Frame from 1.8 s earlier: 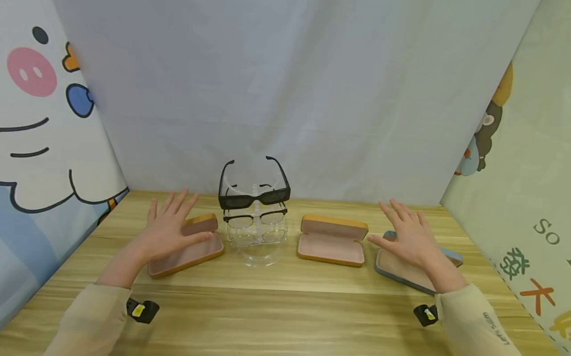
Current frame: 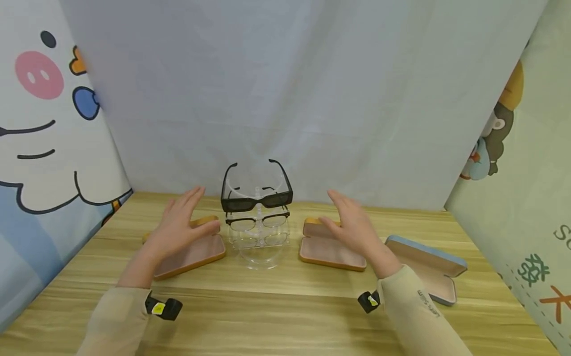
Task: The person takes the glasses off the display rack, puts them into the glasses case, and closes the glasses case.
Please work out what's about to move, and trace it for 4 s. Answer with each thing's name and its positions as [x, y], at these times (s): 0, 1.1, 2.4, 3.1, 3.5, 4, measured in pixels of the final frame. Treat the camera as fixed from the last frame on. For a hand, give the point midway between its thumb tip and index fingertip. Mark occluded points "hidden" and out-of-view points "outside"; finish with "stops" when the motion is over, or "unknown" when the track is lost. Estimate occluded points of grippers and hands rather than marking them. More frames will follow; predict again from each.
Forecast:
black sunglasses: [257, 202] [257, 202] [262, 197] [289, 196] [304, 202] [319, 209]
right hand: [318, 201] [289, 190] [291, 185] [316, 188] [331, 195] [347, 201]

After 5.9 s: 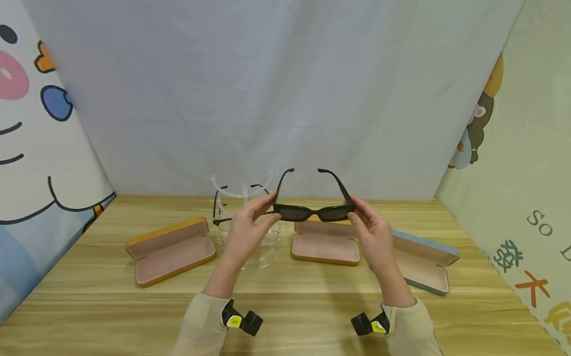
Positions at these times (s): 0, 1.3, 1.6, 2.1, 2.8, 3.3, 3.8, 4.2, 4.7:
black sunglasses: [315, 213] [313, 213] [313, 213] [314, 214] [315, 214] [313, 214] [315, 215] [332, 223] [349, 232]
left hand: [276, 202] [273, 203] [275, 203] [275, 203] [280, 207] [280, 209] [284, 209] [300, 215] [313, 225]
right hand: [342, 202] [339, 206] [339, 207] [337, 208] [338, 208] [335, 208] [341, 206] [356, 214] [372, 228]

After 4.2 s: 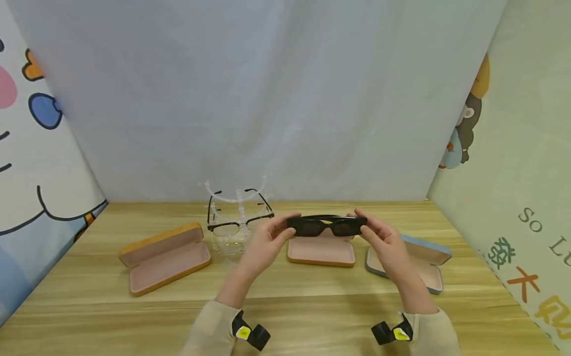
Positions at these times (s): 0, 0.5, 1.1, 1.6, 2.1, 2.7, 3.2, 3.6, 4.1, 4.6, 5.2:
black sunglasses: [327, 225] [345, 235] [368, 245] [384, 251] [395, 254] [403, 257] [407, 260] [404, 260] [403, 262] [404, 262] [407, 266]
left hand: [295, 219] [308, 228] [331, 235] [344, 238] [354, 240] [361, 245] [367, 248] [366, 247] [366, 253] [370, 253] [373, 234]
right hand: [351, 216] [367, 229] [388, 242] [404, 251] [415, 257] [425, 261] [429, 262] [426, 264] [425, 265] [427, 260] [435, 246]

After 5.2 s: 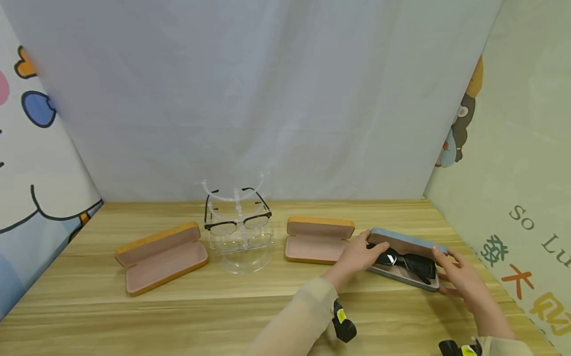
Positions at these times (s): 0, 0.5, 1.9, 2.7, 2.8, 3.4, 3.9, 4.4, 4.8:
left hand: [369, 232] [370, 236] [369, 238] [369, 246] [369, 246] [370, 254] [365, 253] [355, 249] [339, 246]
right hand: [430, 244] [429, 248] [424, 255] [422, 260] [422, 259] [422, 261] [424, 257] [392, 243] [363, 237]

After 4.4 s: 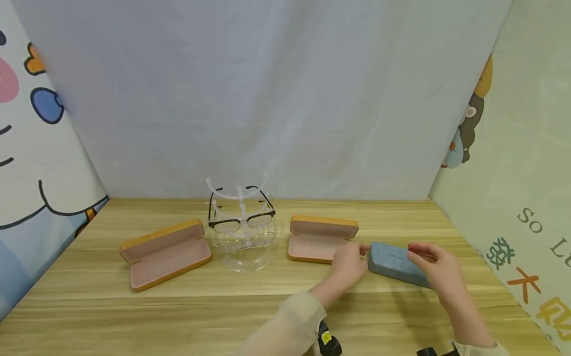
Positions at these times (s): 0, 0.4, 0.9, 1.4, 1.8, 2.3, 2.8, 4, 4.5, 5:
black half-rim eyeglasses: [243, 221] [243, 221] [243, 221] [243, 221] [243, 221] [243, 221] [243, 221] [249, 220] [261, 222] [270, 224]
left hand: [359, 249] [342, 246] [320, 243] [295, 239] [270, 231] [229, 221] [218, 219] [221, 217] [232, 220] [238, 224]
right hand: [396, 244] [367, 238] [342, 232] [320, 226] [301, 221] [283, 218] [269, 212] [271, 210] [283, 213] [294, 214]

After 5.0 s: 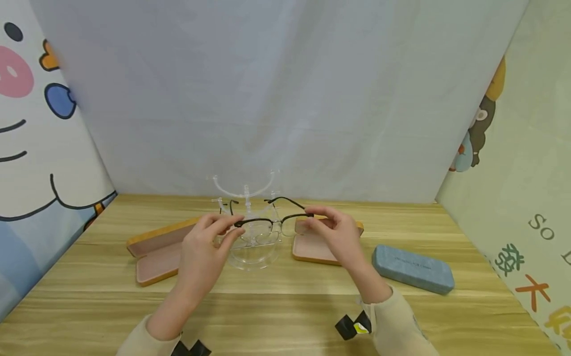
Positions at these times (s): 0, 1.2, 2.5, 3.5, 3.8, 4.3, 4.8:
black half-rim eyeglasses: [276, 222] [302, 209] [306, 210] [317, 215] [322, 220] [327, 228] [330, 232]
left hand: [244, 222] [270, 204] [277, 204] [287, 208] [291, 213] [295, 221] [300, 227]
right hand: [301, 214] [329, 202] [331, 207] [340, 212] [345, 215] [351, 221] [354, 229]

